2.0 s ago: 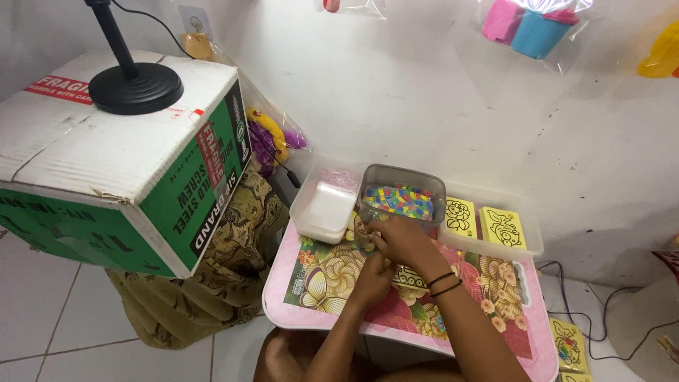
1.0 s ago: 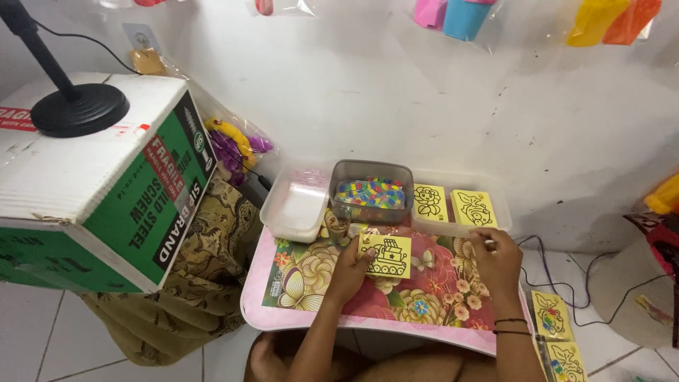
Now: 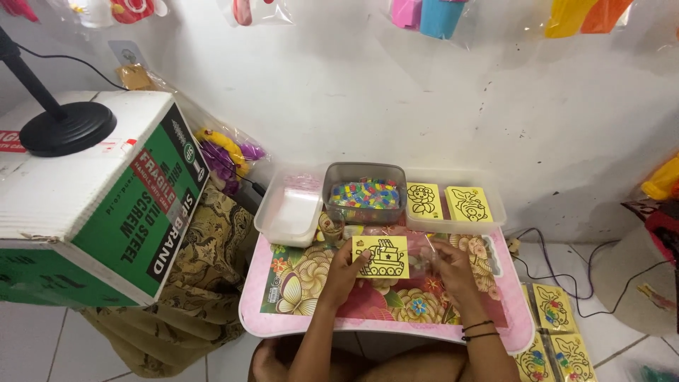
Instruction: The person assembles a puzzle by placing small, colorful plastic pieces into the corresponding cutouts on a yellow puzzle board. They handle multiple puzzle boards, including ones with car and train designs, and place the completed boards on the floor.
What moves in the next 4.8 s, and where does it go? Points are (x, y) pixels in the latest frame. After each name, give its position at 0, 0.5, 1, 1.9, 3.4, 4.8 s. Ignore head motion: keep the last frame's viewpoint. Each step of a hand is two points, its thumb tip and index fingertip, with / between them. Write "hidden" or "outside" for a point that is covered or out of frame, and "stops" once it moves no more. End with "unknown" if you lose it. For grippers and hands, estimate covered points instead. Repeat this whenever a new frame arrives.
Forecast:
left hand: (365, 251)/(369, 245) (369, 256)/(373, 252) (372, 257)/(375, 262) (366, 253)/(373, 255) (363, 252)/(371, 249) (371, 251)/(374, 260)
right hand: (424, 257)/(422, 251) (405, 249)/(405, 238) (396, 259)/(396, 251) (413, 259)/(394, 253) (449, 244)/(433, 252) (367, 203)/(360, 202)

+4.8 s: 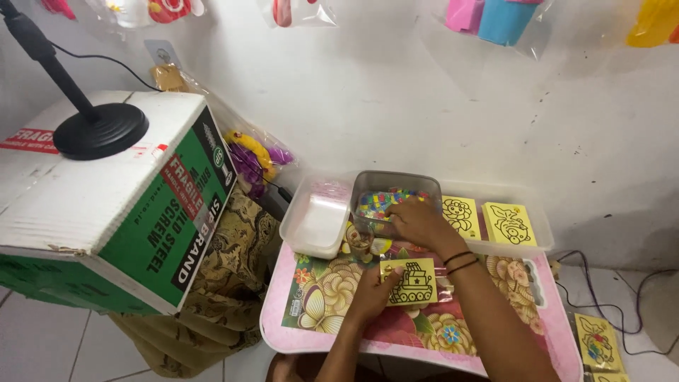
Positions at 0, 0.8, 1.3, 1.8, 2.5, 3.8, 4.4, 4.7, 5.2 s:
strip of small colorful plastic pieces: (384, 216) (450, 225) (462, 278) (437, 287) (416, 303) (414, 301) (413, 298) (411, 303) (410, 305)
right hand: (397, 218)/(388, 216) (455, 234)/(454, 215) (478, 280)/(477, 265) (446, 289)/(450, 270) (432, 300)/(424, 272) (427, 308)/(422, 283) (426, 292)/(421, 278) (422, 294)/(417, 272) (422, 302)/(419, 278)

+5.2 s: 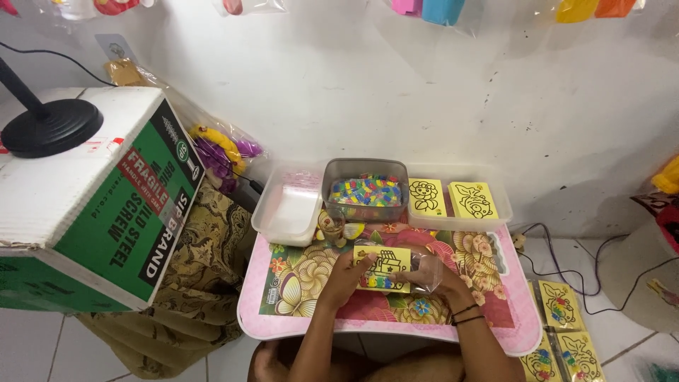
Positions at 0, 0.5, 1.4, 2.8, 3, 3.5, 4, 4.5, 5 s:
yellow tank picture card in clear sleeve: (383, 268) (382, 268) (381, 268) (376, 253) (376, 251) (402, 279) stops
strip of small colorful plastic pieces: (382, 282) (380, 281) (379, 279) (375, 264) (376, 262) (414, 286) (409, 287) (406, 286) (412, 282)
left hand: (370, 256)/(375, 257) (367, 256)/(374, 256) (368, 254)/(373, 251) (363, 239)/(366, 256) (366, 242)/(370, 247) (374, 257)/(370, 237) (371, 253)/(376, 246) stops
right hand: (393, 278)/(390, 256) (393, 277)/(392, 254) (392, 272)/(391, 251) (426, 244)/(418, 222) (408, 258)/(429, 224) (418, 253)/(438, 223) (414, 258)/(413, 247) (412, 257)/(412, 259) (415, 251)/(411, 259)

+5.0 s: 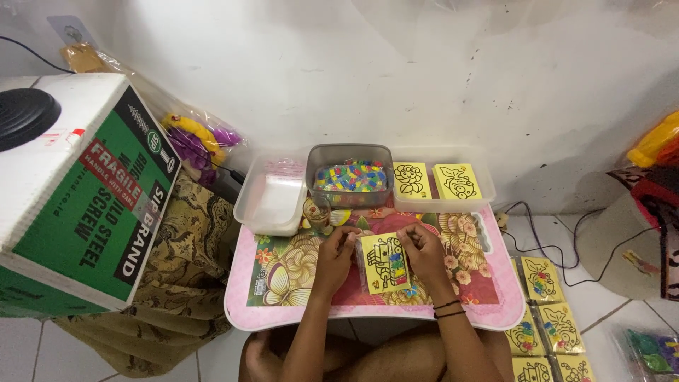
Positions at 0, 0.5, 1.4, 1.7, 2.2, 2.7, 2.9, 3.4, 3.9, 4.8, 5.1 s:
yellow tank picture card in clear sleeve: (385, 262) (383, 262) (388, 262) (386, 260) (391, 251) (449, 266) (496, 278) (603, 332) (564, 331) (516, 308) (530, 327)
strip of small colorful plastic pieces: (398, 263) (394, 261) (399, 261) (398, 262) (401, 255) (460, 271) (507, 286) (618, 340) hidden hidden hidden
left hand: (351, 235)/(361, 233) (355, 235)/(359, 233) (365, 245)/(365, 235) (365, 244)/(366, 234) (362, 241)/(364, 228) stops
right hand: (400, 232)/(396, 240) (396, 233)/(394, 237) (405, 231)/(399, 236) (409, 229)/(399, 234) (403, 240)/(400, 233) (461, 273)/(462, 254) (507, 288)/(510, 266) (614, 338)/(622, 319) (572, 329)/(582, 313) (526, 308)/(525, 292) (543, 273)/(546, 253)

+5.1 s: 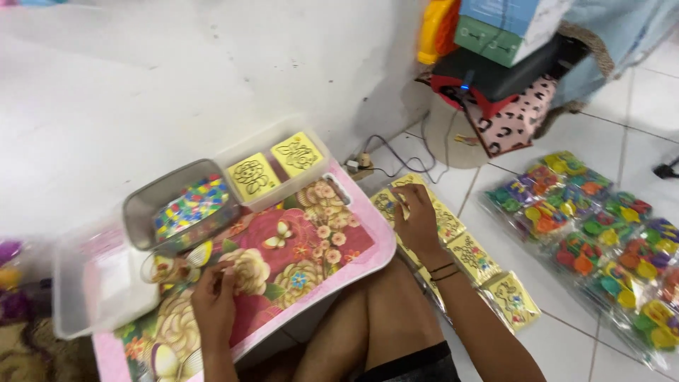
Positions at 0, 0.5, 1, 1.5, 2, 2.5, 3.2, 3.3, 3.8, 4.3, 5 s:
empty clear plastic bag: hidden hidden hidden hidden (113, 277) (65, 258) (206, 279) (215, 278) (237, 272) (240, 275) (243, 278)
left hand: (230, 272)/(233, 265) (222, 281)/(227, 273) (194, 300)/(197, 289) (108, 280)/(112, 277) (143, 298)/(126, 294) (90, 272)/(91, 273) (226, 296)/(219, 288) (234, 298)/(231, 292) (232, 290)/(228, 289) (248, 297)/(230, 276) (230, 279)/(215, 259)
right hand: (399, 209)/(392, 192) (243, 263)/(244, 257) (240, 270)/(233, 247) (235, 274)/(230, 257) (235, 274)/(229, 257) (233, 272)/(229, 255) (255, 266)/(249, 246) (256, 265)/(250, 241) (250, 238)/(242, 234) (259, 249)/(262, 206) (259, 253)/(256, 212)

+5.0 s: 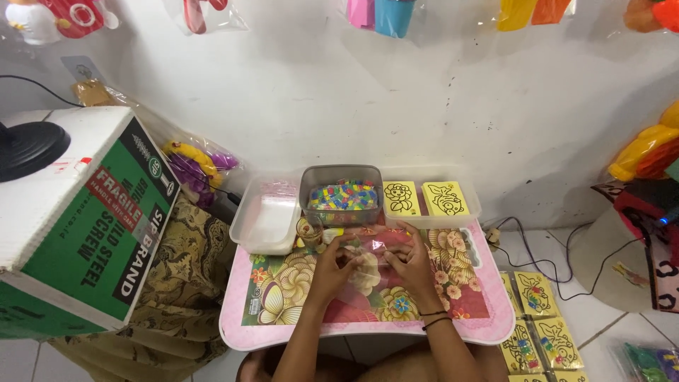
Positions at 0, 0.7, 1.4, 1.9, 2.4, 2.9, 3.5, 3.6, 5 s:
left hand: (361, 260)/(357, 239) (363, 262)/(362, 245) (348, 260)/(350, 240) (354, 259)/(350, 240) (341, 247)/(356, 250) (357, 257)/(356, 257) (349, 252)/(352, 251) (350, 252)/(351, 248) (350, 249)/(352, 256)
right hand: (388, 254)/(402, 220) (384, 253)/(401, 224) (390, 248)/(403, 242) (394, 250)/(388, 251) (404, 244)/(387, 244) (394, 252)/(379, 253) (405, 245)/(390, 240) (406, 243)/(388, 237) (416, 244)/(400, 236)

